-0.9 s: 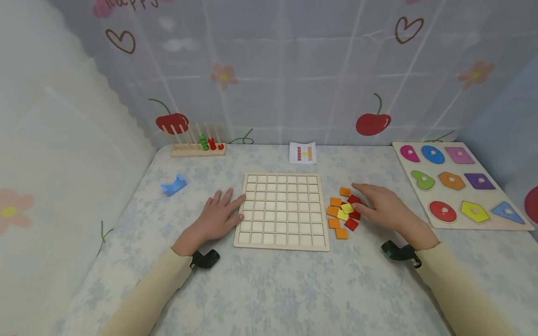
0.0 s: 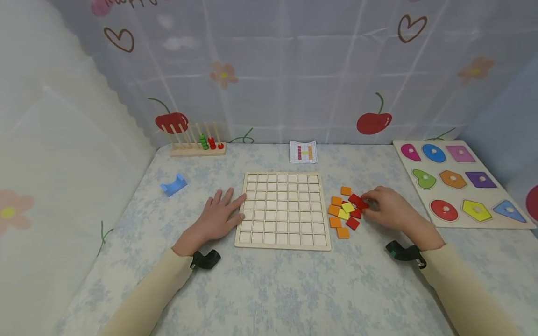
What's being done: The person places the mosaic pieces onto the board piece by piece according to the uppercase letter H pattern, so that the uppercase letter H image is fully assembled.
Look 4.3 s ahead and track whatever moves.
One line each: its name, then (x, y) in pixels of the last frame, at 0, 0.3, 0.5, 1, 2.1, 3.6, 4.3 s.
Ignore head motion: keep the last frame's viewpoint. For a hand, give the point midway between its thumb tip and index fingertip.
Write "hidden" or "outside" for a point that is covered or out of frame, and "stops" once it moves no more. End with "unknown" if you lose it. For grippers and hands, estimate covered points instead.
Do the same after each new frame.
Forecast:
red square mosaic tile: (362, 204) (364, 205) (364, 204) (365, 204) (366, 201) (286, 184) (274, 184)
right hand: (364, 207) (366, 208) (366, 208) (366, 207) (366, 203) (288, 186) (276, 186)

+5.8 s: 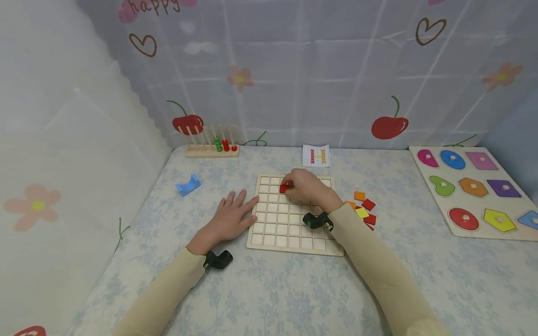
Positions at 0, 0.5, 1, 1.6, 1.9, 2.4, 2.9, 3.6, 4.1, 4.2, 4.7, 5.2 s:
right hand: (287, 189) (286, 190) (286, 189) (299, 187) (326, 191) (363, 202) (371, 205) stops

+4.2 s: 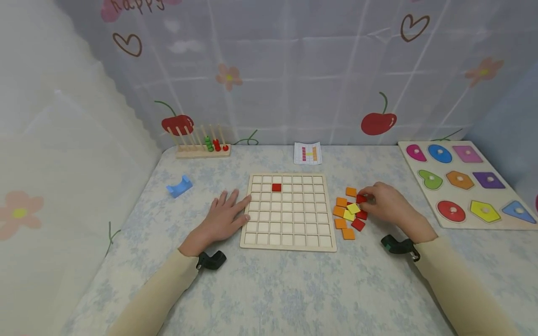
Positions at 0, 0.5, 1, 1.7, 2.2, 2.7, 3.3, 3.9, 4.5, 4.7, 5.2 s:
red square mosaic tile: (361, 199) (361, 199) (361, 198) (362, 198) (354, 195) (324, 191) (286, 193) (277, 195) stops
right hand: (362, 203) (361, 202) (361, 202) (362, 201) (355, 198) (325, 194) (286, 196) (278, 197) stops

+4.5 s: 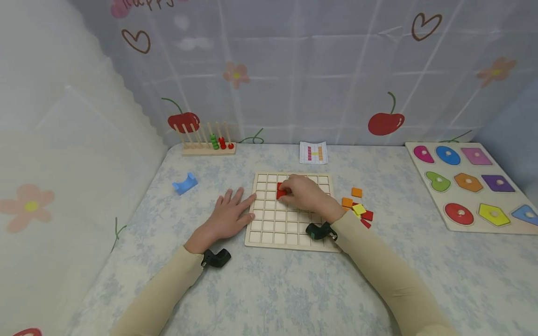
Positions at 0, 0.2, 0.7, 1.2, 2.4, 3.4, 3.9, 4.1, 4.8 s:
right hand: (282, 197) (282, 197) (283, 197) (283, 197) (341, 209) (362, 211) (366, 215) stops

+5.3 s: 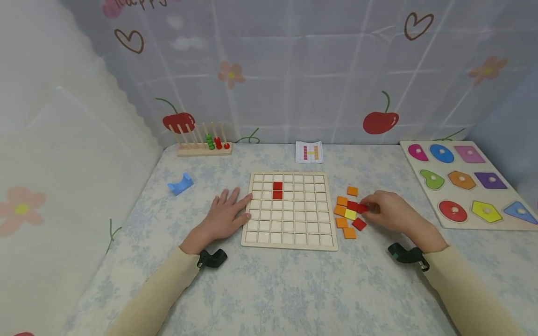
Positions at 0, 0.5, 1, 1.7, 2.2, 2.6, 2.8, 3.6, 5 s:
red square mosaic tile: (361, 208) (364, 208) (364, 208) (344, 201) (313, 199) (297, 200) (290, 199) (279, 201) (277, 204)
right hand: (363, 212) (364, 211) (364, 212) (346, 204) (314, 203) (298, 203) (291, 203) (280, 204) (279, 205)

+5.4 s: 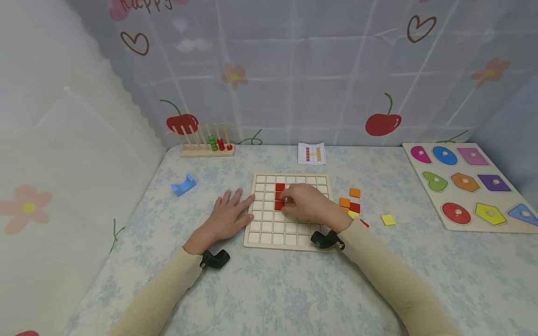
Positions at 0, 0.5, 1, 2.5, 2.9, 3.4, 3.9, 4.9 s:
right hand: (285, 205) (328, 202) (349, 205) (355, 207) (357, 208) (357, 207) (356, 208) (348, 206)

